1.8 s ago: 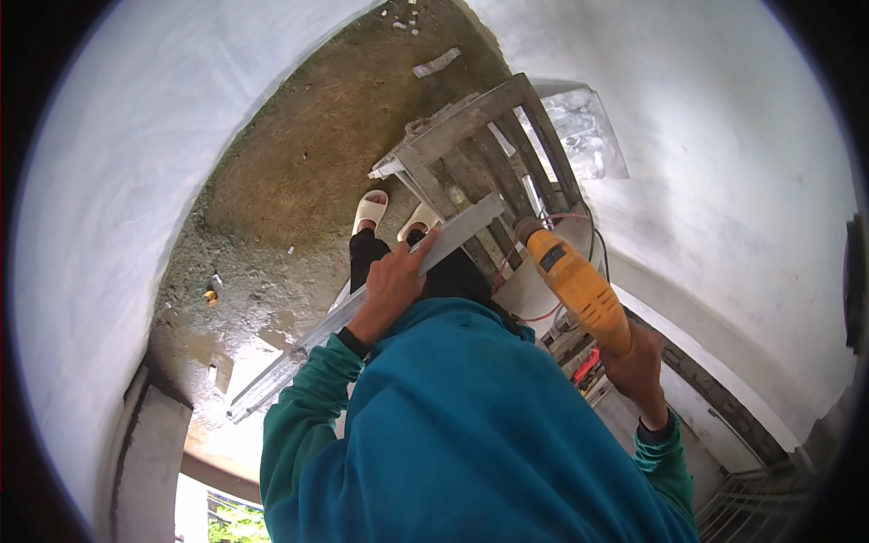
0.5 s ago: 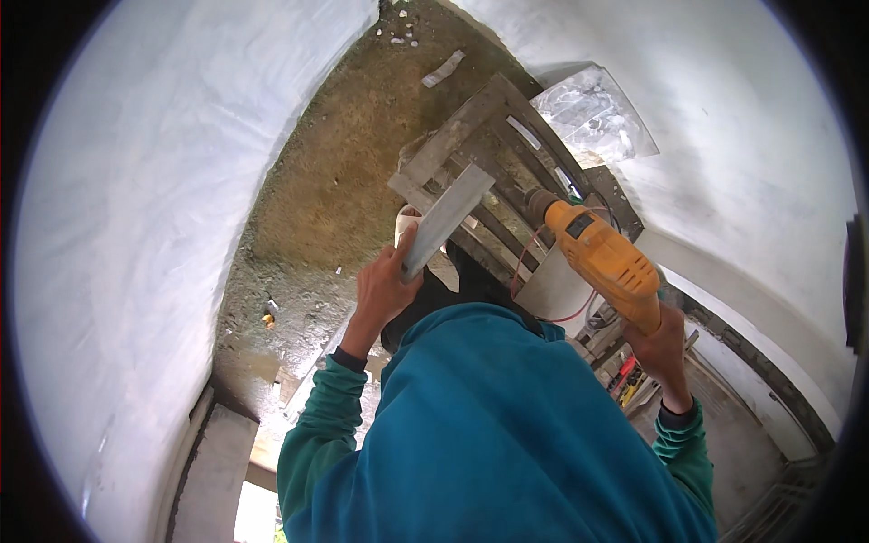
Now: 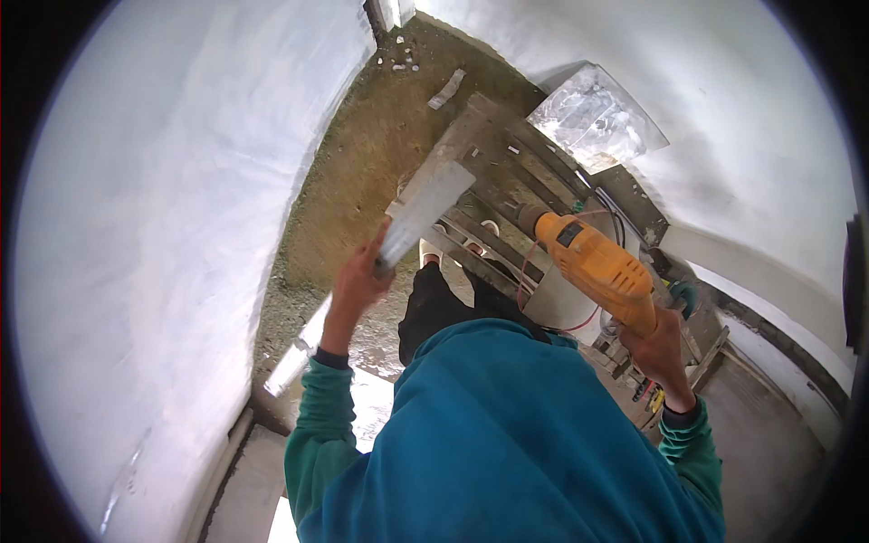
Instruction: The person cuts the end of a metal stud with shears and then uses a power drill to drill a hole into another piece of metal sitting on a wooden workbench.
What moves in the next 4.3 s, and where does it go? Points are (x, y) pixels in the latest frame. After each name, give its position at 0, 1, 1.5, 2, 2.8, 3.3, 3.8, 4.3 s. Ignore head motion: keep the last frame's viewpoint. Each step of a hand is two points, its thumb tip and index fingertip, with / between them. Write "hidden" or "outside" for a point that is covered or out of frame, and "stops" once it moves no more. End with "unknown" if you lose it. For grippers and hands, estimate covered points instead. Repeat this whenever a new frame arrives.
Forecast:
orange power drill: (597, 265) (577, 263) (584, 270) (591, 286) (596, 274) (597, 278) (592, 283) (580, 296)
long silver metal stud: (357, 281) (324, 173) (434, 58) (418, 98) (391, 353) (405, 352) (406, 350) (414, 350)
left hand: (388, 268)/(384, 214) (391, 177)/(408, 146) (491, 100)/(517, 82) (446, 113)/(467, 87) (426, 325)/(414, 302) (441, 321)/(434, 296) (440, 319)/(431, 297) (451, 321)/(443, 302)
right hand: (624, 324)/(623, 309) (586, 330)/(589, 321) (585, 336)/(588, 327) (595, 345)/(596, 334) (614, 328)/(612, 315) (626, 326)/(622, 312) (628, 322)/(629, 312) (617, 335)/(612, 316)

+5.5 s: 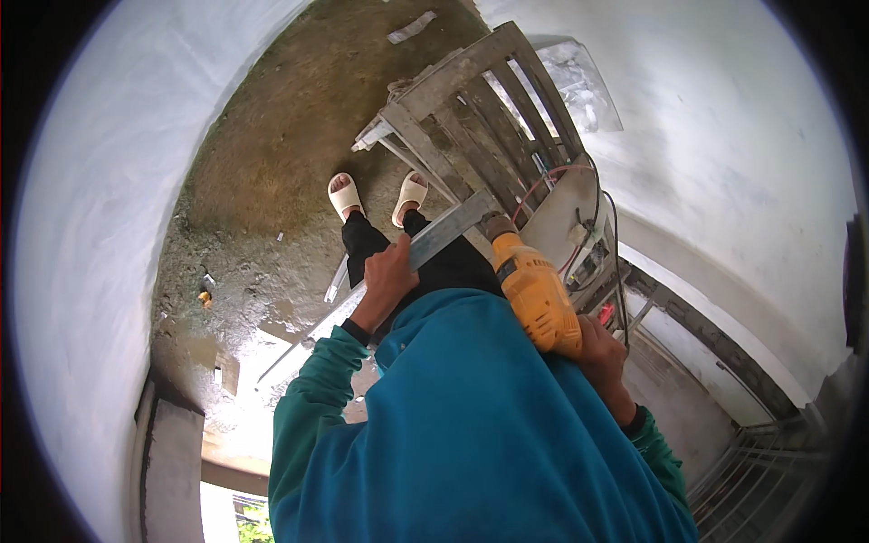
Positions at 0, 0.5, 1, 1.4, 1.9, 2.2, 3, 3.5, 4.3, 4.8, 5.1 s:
orange power drill: (535, 292) (523, 298) (521, 300) (523, 297) (527, 294) (530, 292) (538, 287) (582, 274) (573, 264) (563, 246) (562, 242)
long silver metal stud: (367, 292) (364, 288) (368, 283) (367, 282) (368, 284) (368, 282) (366, 282) (351, 299) (299, 318) (266, 310) (271, 310)
left hand: (410, 265)/(404, 243) (411, 263)/(404, 242) (411, 264)/(406, 243) (412, 261)/(405, 244) (412, 263)/(405, 244) (410, 264)/(405, 244) (409, 264)/(405, 242) (397, 276)/(393, 249) (340, 291)/(335, 263) (312, 271)/(297, 243) (310, 272)/(289, 240)
right hand: (562, 333)/(573, 314) (544, 344)/(560, 335) (541, 345)/(559, 341) (541, 344)/(558, 336) (551, 345)/(565, 334) (554, 341)/(568, 331) (565, 339)/(574, 320) (611, 334)/(610, 313) (594, 323)/(590, 308) (577, 304)/(571, 294) (574, 298)/(568, 289)

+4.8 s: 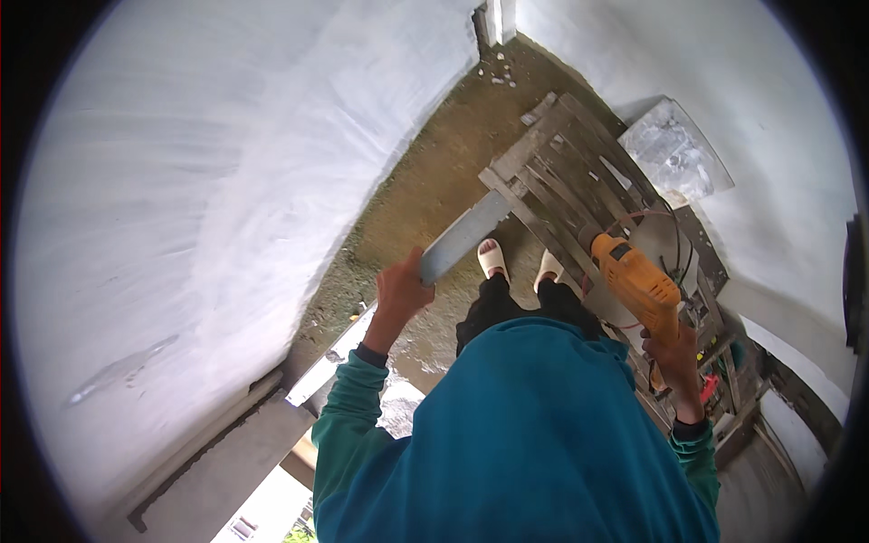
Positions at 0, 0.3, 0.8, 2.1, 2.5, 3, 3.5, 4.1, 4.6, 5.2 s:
orange power drill: (635, 278) (634, 275) (634, 272) (624, 263) (622, 260) (619, 254) (621, 252) (624, 239) (593, 255) (585, 232)
long silver metal stud: (387, 296) (389, 294) (388, 310) (429, 318) (433, 320) (442, 327) (445, 330) (448, 332) (468, 307) (430, 326)
left hand: (427, 279)/(419, 256) (424, 277)/(413, 251) (425, 284)/(416, 261) (477, 293)/(471, 265) (483, 294)/(477, 268) (492, 300)/(486, 271) (494, 301)/(489, 277) (498, 300)/(495, 273) (482, 309)/(477, 283) (477, 296)/(472, 274)
right hand: (649, 338)/(647, 330) (647, 332)/(645, 325) (646, 330)/(643, 323) (648, 323)/(647, 314) (647, 316)/(649, 309) (647, 304)/(650, 296) (653, 300)/(658, 292) (663, 280)/(671, 280) (631, 301)/(642, 291) (631, 268)/(646, 260)

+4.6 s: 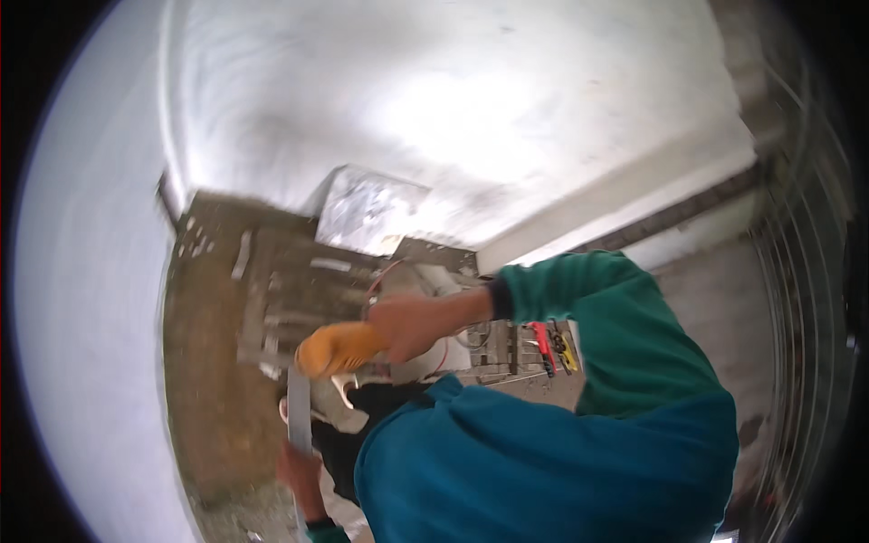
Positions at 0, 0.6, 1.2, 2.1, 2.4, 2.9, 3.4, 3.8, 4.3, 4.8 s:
orange power drill: (337, 348) (315, 336) (319, 326) (314, 327) (315, 326) (313, 325) (311, 317) stops
long silver metal stud: (300, 462) (289, 500) stops
right hand: (396, 352)/(399, 336) (367, 332)/(376, 315) (371, 322)/(376, 308) (365, 321)/(365, 307) (366, 318)/(370, 306) (364, 318)/(369, 304) stops

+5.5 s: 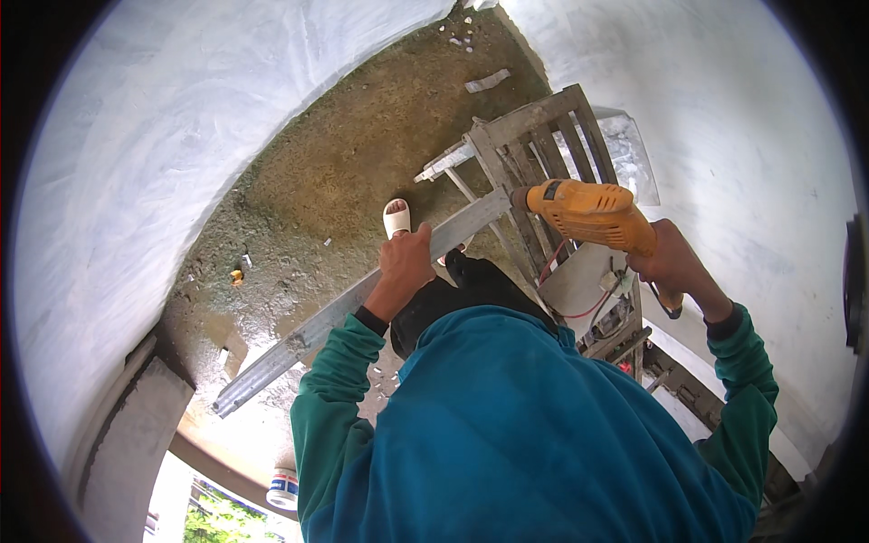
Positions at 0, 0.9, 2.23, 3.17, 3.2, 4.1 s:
orange power drill: (585, 213) (602, 219) (584, 239) (582, 230) (582, 230) (582, 218)
right hand: (631, 256)/(633, 253) (639, 274)/(635, 267) (613, 292)/(614, 289) (622, 276)/(623, 268) (622, 277)/(623, 268) (626, 266)/(628, 259)

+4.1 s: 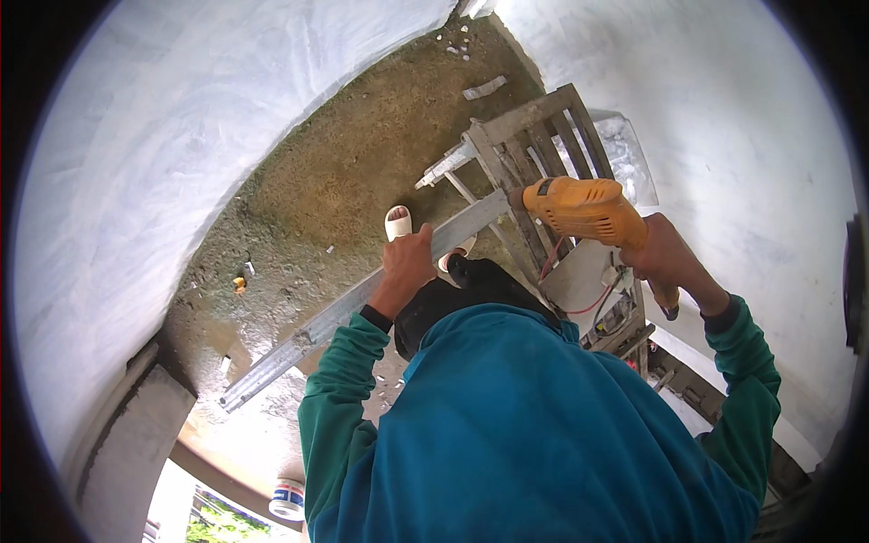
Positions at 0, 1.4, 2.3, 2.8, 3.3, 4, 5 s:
orange power drill: (578, 208) (619, 204) (628, 225) (610, 238) (589, 238) (587, 233) (586, 222)
long silver metal stud: (358, 295) (342, 302) (284, 283) (354, 292) (358, 287) (366, 290) (372, 296)
left hand: (426, 264)/(423, 240) (400, 265)/(392, 239) (207, 334)/(195, 347) (256, 350)/(263, 341) (257, 333)/(271, 335) (266, 331)/(278, 332) (272, 336)/(285, 340)
right hand: (625, 252)/(626, 247) (656, 260)/(651, 253) (649, 290)/(641, 276) (632, 293)/(626, 284) (620, 287)/(620, 284) (621, 282)/(622, 272) (629, 265)/(635, 263)

